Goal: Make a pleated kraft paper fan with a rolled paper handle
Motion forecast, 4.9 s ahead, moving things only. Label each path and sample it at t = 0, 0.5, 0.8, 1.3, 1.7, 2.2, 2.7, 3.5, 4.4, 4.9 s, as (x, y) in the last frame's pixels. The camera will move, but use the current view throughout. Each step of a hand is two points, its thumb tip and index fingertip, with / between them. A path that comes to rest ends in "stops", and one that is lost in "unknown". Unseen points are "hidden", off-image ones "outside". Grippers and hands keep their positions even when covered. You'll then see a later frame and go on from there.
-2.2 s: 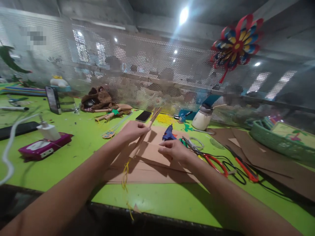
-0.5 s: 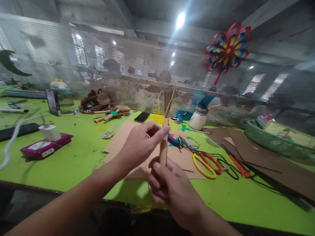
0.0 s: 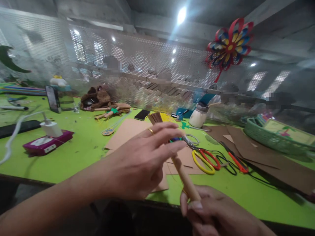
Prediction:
folded pleated kraft fan with paper handle and yellow string: (176, 161) (168, 172) (154, 163) (146, 169) (146, 170) (147, 171) (145, 173) (143, 171) (144, 166) (145, 167)
small kraft paper strip: (160, 182) (160, 182) (160, 182) (160, 182) (160, 182) (160, 182) (160, 182) (157, 176) (155, 167) (156, 167)
left hand: (163, 163)/(190, 150) (174, 182)/(172, 184) (155, 165)/(152, 170) (156, 172)/(153, 170) (155, 173)/(151, 171) (156, 174)/(155, 166) (152, 174)/(152, 172) (150, 171)/(148, 177) (148, 166)/(156, 154) (153, 169)/(153, 164)
right hand: (189, 205)/(183, 212) (194, 215)/(185, 220) (190, 175)/(189, 178) (191, 163)/(193, 169) (193, 159)/(192, 164) (193, 159)/(189, 156) (164, 191)/(162, 191) (168, 182)/(159, 186) (160, 164)/(159, 170) (158, 163)/(157, 167)

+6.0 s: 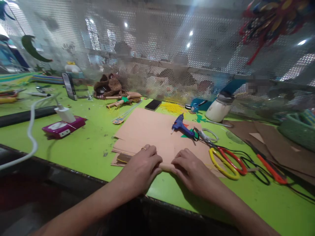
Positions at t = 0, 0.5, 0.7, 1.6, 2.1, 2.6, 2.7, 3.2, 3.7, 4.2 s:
folded pleated kraft fan with paper handle and yellow string: (154, 165) (153, 164) (154, 164) (154, 163) (155, 160) (155, 158) (156, 158) (156, 155) (158, 152) (158, 149)
small kraft paper strip: (167, 166) (166, 165) (166, 165) (166, 165) (167, 162) (167, 161) (167, 161) (167, 156) (167, 154) (167, 151)
left hand: (162, 166)/(160, 168) (162, 167)/(160, 167) (163, 167)/(161, 166) (164, 164)/(160, 165) (165, 162)/(159, 165) (166, 160)/(159, 164) (166, 159)/(159, 163) (162, 155)/(157, 159) (164, 152)/(160, 155) (163, 149)/(158, 153)
right hand: (171, 167)/(173, 173) (171, 168)/(170, 171) (171, 167)/(171, 170) (171, 165)/(173, 169) (173, 160)/(170, 164) (173, 162)/(172, 167) (173, 161)/(171, 165) (175, 155)/(173, 158) (174, 155)/(176, 160) (174, 153)/(175, 154)

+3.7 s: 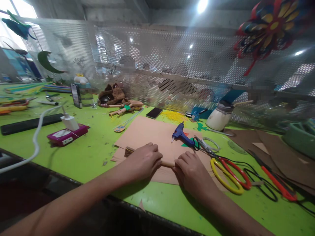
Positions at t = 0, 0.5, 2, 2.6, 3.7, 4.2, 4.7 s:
folded pleated kraft fan with paper handle and yellow string: (158, 161) (158, 159) (166, 136) (169, 135) (186, 137) (177, 137) (178, 139)
small kraft paper strip: (168, 164) (168, 161) (171, 142) (174, 140) (186, 134) (178, 135) (179, 137)
left hand: (164, 161)/(160, 165) (163, 159)/(158, 163) (179, 143)/(180, 139) (187, 142)/(183, 136) (194, 136)/(195, 136) (188, 137)/(188, 138) (188, 141)/(186, 142)
right hand: (175, 165)/(177, 170) (175, 163)/(175, 164) (184, 160)/(178, 153) (184, 158)/(181, 157) (196, 142)/(190, 131) (184, 146)/(180, 137) (185, 148)/(181, 141)

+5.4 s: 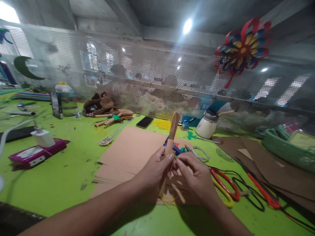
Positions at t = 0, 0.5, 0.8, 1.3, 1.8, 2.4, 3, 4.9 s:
folded pleated kraft fan with paper handle and yellow string: (168, 155) (170, 156) (173, 157) (173, 159) (170, 156) (170, 153) (161, 145) (164, 146)
small kraft paper strip: (169, 151) (170, 153) (173, 155) (173, 157) (170, 152) (170, 151) (160, 143) (166, 144)
blue hot glue gun: (175, 147) (175, 147) (175, 147) (175, 147) (175, 147) (175, 147) (175, 147) (208, 149)
left hand: (177, 154)/(177, 155) (178, 156)/(177, 156) (181, 159)/(180, 158) (183, 161)/(182, 158) (178, 155)/(178, 154) (177, 157)/(178, 151) (164, 146)/(166, 145) (171, 146)/(175, 147)
right hand: (177, 161)/(174, 166) (177, 165)/(172, 164) (179, 166)/(174, 169) (178, 167)/(175, 173) (174, 169)/(172, 168) (173, 163)/(172, 164) (189, 155)/(186, 157) (212, 160)/(200, 164)

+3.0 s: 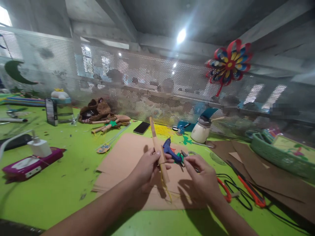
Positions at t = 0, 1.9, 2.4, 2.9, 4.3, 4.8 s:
folded pleated kraft fan with paper handle and yellow string: (159, 151) (163, 153) (162, 154) (163, 156) stops
small kraft paper strip: (158, 150) (164, 151) stops
blue hot glue gun: (169, 149) (203, 157) (204, 157) (200, 157) (202, 159) (199, 156)
left hand: (162, 153)/(164, 152) (169, 153)/(172, 153) (169, 152)/(171, 154) (169, 151)/(171, 153) (168, 151)/(171, 157) (169, 151)/(173, 156)
right hand: (185, 160)/(183, 163) (205, 165)/(195, 169) (206, 166)/(197, 167) (203, 165)/(196, 173) (206, 168)/(202, 181) (202, 162)/(200, 178)

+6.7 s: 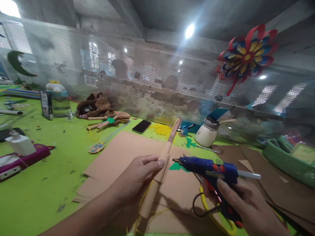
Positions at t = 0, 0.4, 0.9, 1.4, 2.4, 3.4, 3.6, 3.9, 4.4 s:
blue hot glue gun: (210, 170) (210, 170) (210, 170) (211, 171) (209, 176) (211, 177) (211, 177) (209, 186) (206, 176)
left hand: (171, 163)/(173, 169) (172, 163)/(166, 174) (171, 162)/(169, 172) (171, 163)/(173, 171) (168, 164)/(175, 165) (170, 165)/(174, 164) (170, 163)/(174, 166) (169, 162)/(170, 167) (169, 163)/(171, 167)
right hand: (215, 180)/(209, 197) (214, 182)/(209, 196) (215, 182)/(209, 198) (215, 183)/(211, 200) (215, 188)/(211, 205) (215, 190)/(211, 206) (214, 190)/(211, 207) (215, 200)/(209, 209) (210, 189)/(207, 204)

